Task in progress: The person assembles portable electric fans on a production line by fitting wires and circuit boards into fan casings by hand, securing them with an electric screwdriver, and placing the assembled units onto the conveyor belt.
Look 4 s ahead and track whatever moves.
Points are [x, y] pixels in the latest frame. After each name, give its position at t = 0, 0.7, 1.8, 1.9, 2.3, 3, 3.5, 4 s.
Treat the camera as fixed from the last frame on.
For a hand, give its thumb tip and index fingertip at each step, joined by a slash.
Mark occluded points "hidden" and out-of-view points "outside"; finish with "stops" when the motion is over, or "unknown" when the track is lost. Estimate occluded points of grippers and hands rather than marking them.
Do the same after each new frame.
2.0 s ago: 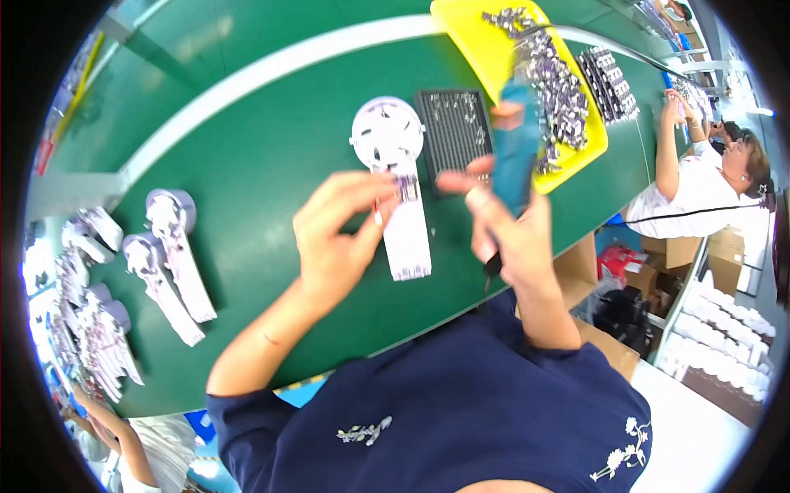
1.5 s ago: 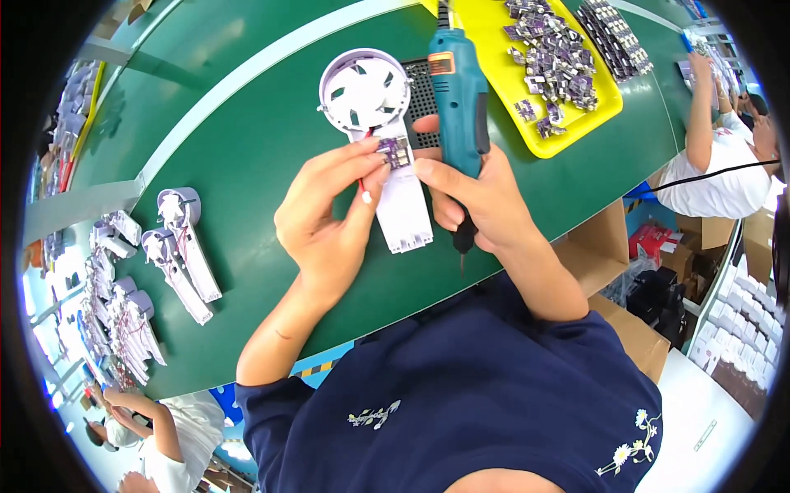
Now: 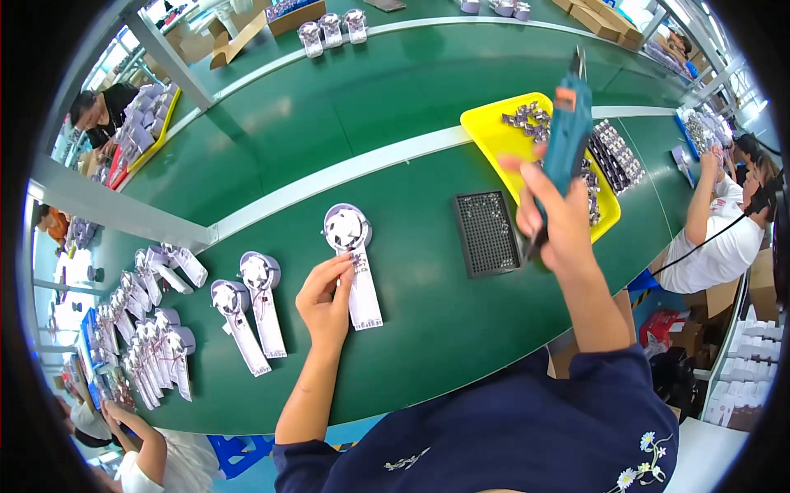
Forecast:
teal electric screwdriver: [563, 148] [561, 295] [563, 281] [562, 280] [566, 274] [576, 271] [569, 269] [588, 168]
lilac fan casing: [354, 259] [275, 71] [283, 44] stops
lilac fan casing: [263, 298] [263, 298] [263, 298] [263, 298] [263, 298] [265, 290] [276, 302] [410, 264]
left hand: [349, 272]/[350, 262] [276, 65]/[274, 62] [481, 443]/[541, 351] [495, 486]/[559, 387] unknown
right hand: [525, 174]/[528, 155] [573, 308]/[544, 299] [578, 286]/[542, 285] [579, 285]/[544, 282] [582, 273]/[549, 273] [587, 269]/[558, 265] [590, 271]/[551, 265] [579, 194]/[580, 172]

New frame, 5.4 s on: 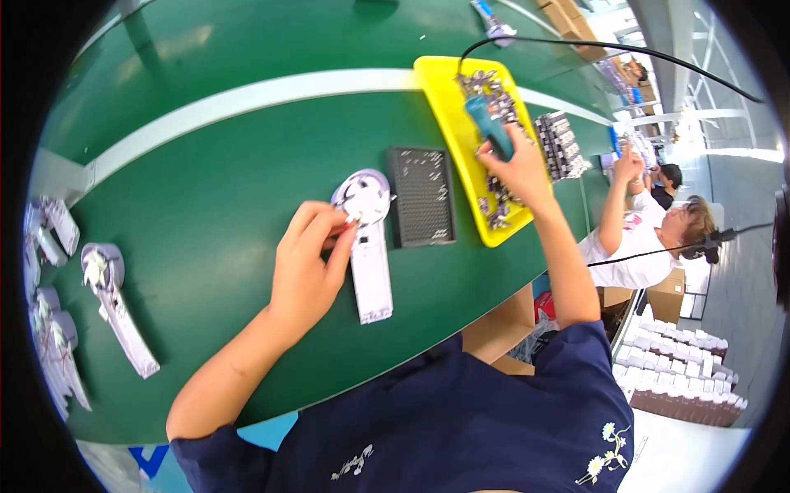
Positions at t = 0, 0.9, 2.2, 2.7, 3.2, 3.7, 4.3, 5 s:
teal electric screwdriver: [491, 129] [402, 219] [582, 237] [569, 257] [567, 258] [581, 256] [571, 263] [565, 270]
small purple circuit board: hidden [373, 242] [360, 255] [360, 254] [361, 253] [365, 252] [369, 243] [369, 243]
left hand: [352, 231]/[347, 222] [360, 235]/[359, 226] [355, 268]/[355, 245] [355, 268]/[353, 242] [355, 268]/[354, 241] [357, 265]/[359, 240] [369, 275]/[380, 245] [373, 283]/[378, 274]
right hand: [485, 154]/[493, 140] [386, 250]/[395, 221] [596, 291]/[579, 195] [581, 309]/[549, 224] [578, 310]/[545, 225] [596, 309]/[572, 220] [601, 317]/[564, 236] [595, 321]/[556, 235]

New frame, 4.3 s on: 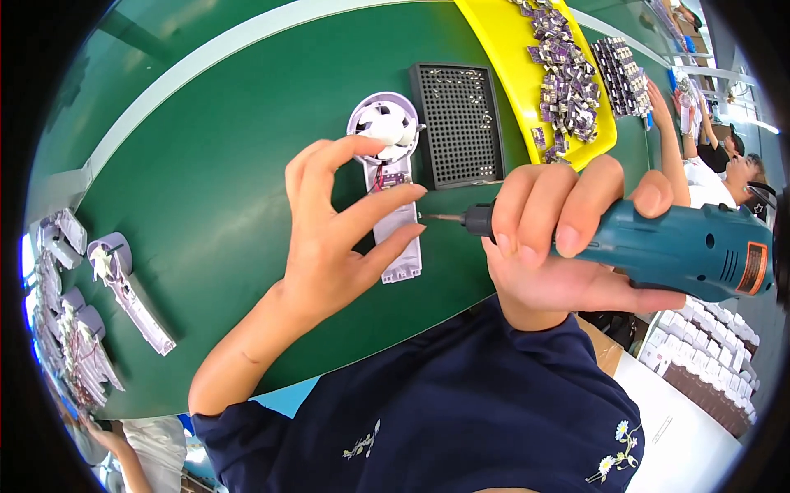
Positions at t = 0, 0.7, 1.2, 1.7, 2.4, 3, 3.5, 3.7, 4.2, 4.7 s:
teal electric screwdriver: [660, 244] [651, 254] [647, 273] [624, 259] [595, 291] [504, 148] [494, 141] [500, 126] [560, 217] [561, 211]
lilac fan casing: [389, 179] [390, 180] [391, 180] [393, 180] [398, 177] [391, 169] [405, 164] [406, 135] outside hidden
small purple circuit board: [394, 181] [394, 181] [394, 181] [395, 189] [402, 187] [401, 184] [417, 175] hidden hidden hidden
left hand: [396, 224]/[405, 189] [400, 235]/[404, 224] [398, 223]/[404, 168] [381, 207]/[386, 186] [386, 205]/[388, 183] [386, 196]/[387, 167] [395, 180]/[398, 155] [402, 148]/[406, 124] outside outside
right hand: [678, 325]/[662, 206] [669, 326]/[652, 203] [653, 348]/[641, 229] [631, 343]/[598, 204] [596, 317]/[491, 172] [468, 183]/[458, 158] [453, 186]/[453, 177] [464, 156]/[466, 152] [540, 227]/[531, 217] [540, 232]/[529, 220]

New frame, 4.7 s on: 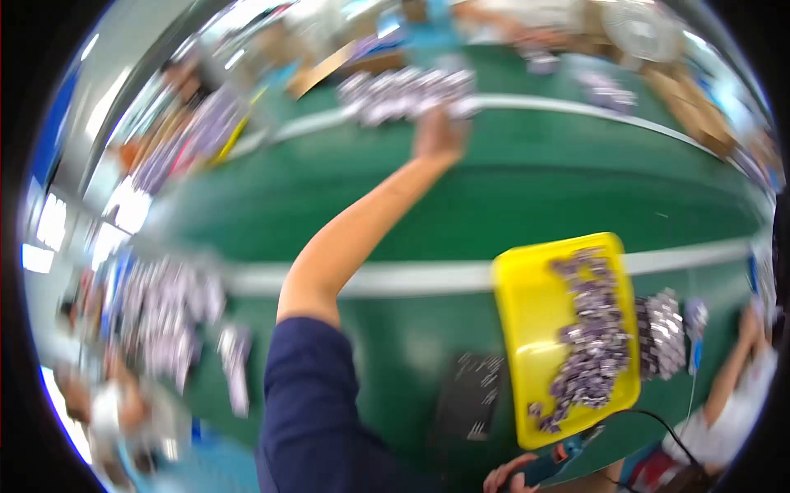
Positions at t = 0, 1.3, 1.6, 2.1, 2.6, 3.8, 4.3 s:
teal electric screwdriver: [552, 460] [557, 450] [551, 449] [554, 436] [554, 436] [567, 433] [565, 415]
lilac fan casing: [235, 364] [229, 348] [235, 352] [245, 368] [288, 399] [294, 422] [294, 422]
lilac fan casing: hidden [192, 347] [192, 347] [213, 360] [257, 388] [273, 403] [273, 403]
lilac fan casing: hidden [188, 324] [188, 324] [206, 331] [249, 348] [272, 359] [272, 359]
lilac fan casing: hidden [172, 328] [172, 328] [193, 331] [232, 347] [246, 358] [246, 358]
lilac fan casing: hidden [159, 327] [159, 327] [178, 322] [213, 343] [227, 358] [227, 358]
lilac fan casing: hidden [150, 338] [160, 346] [179, 359] [199, 371] [212, 358] [212, 358]
lilac fan casing: hidden [144, 343] [152, 346] [165, 351] [189, 369] [198, 358] [198, 358]
left hand: [464, 127]/[458, 108] [221, 372]/[202, 351] [162, 305]/[147, 306] [176, 306]/[169, 310] [207, 318]/[197, 320] [152, 329]/[145, 332] [162, 327]/[156, 320]
right hand: [521, 471]/[524, 459] [548, 448]/[528, 461] [541, 443]/[527, 450] [534, 438]/[536, 425] [537, 439]/[543, 420] [565, 435]/[571, 417] [554, 425]/[562, 405]

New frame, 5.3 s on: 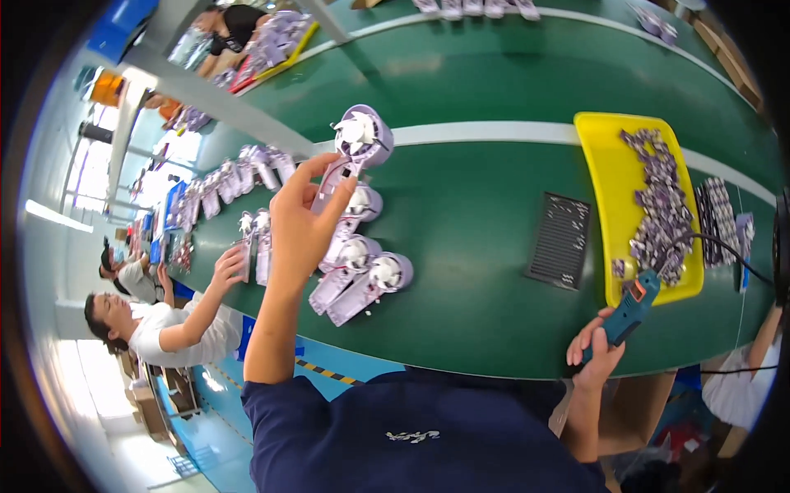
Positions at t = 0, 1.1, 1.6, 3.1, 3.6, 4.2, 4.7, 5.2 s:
teal electric screwdriver: [623, 318] [550, 254] [531, 245] [537, 260] [671, 243] [630, 242] [536, 235] [514, 235]
lilac fan casing: [348, 160] [478, 258] [483, 247] [481, 254] [495, 255] [492, 252] [487, 252] [475, 261]
left hand: [351, 183]/[338, 162] [465, 276]/[467, 256] [456, 240]/[455, 237] [466, 286]/[478, 256] [477, 251]/[481, 247] [485, 254]/[484, 249] [492, 254]/[493, 246] [487, 245]/[487, 238]
right hand: [597, 326]/[601, 310] [499, 271]/[509, 249] [498, 257]/[510, 238] [498, 284]/[520, 262] [642, 269]/[656, 249] [622, 266]/[642, 253] [520, 264]/[540, 234] [499, 267]/[519, 241]

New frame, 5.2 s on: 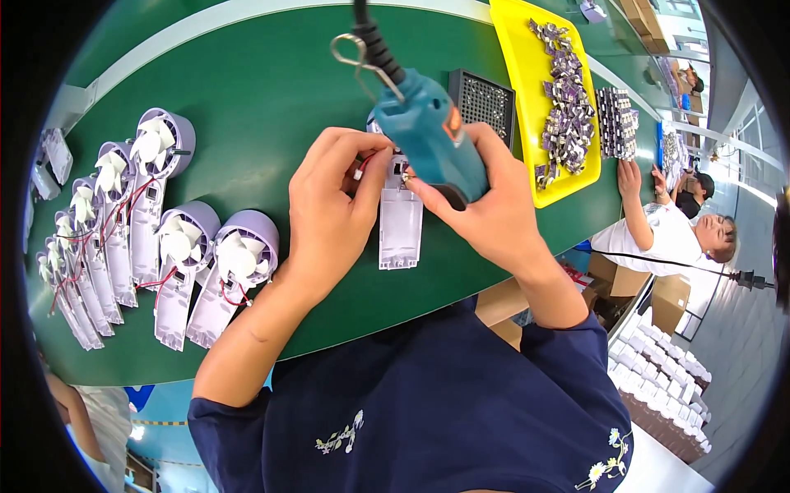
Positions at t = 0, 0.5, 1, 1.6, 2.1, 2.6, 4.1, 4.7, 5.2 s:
teal electric screwdriver: [432, 138] [421, 145] [429, 147] [604, 158] [632, 223] [628, 215] [615, 280] [597, 303] [587, 200]
lilac fan casing: [397, 191] [398, 187] [404, 182] [393, 172] [384, 170] [384, 170] [407, 173] [404, 174] [373, 167]
small purple circuit board: [401, 173] [397, 178] [404, 184] [393, 180] [389, 181] [390, 181] [410, 183] [408, 187] [374, 172]
left hand: [386, 156]/[384, 146] [382, 159]/[381, 150] [402, 191]/[403, 166] [392, 195]/[390, 167] [386, 195]/[387, 166] [384, 196]/[386, 168] [405, 198]/[402, 168] [396, 204]/[392, 177] [372, 191]/[372, 159]
right hand: [414, 186]/[440, 146] [402, 189]/[428, 151] [427, 189]/[436, 156] [632, 196]/[579, 119] [635, 282]/[641, 186] [626, 278]/[625, 174] [611, 364]/[645, 227] [542, 348]/[538, 232] [523, 225]/[551, 169]

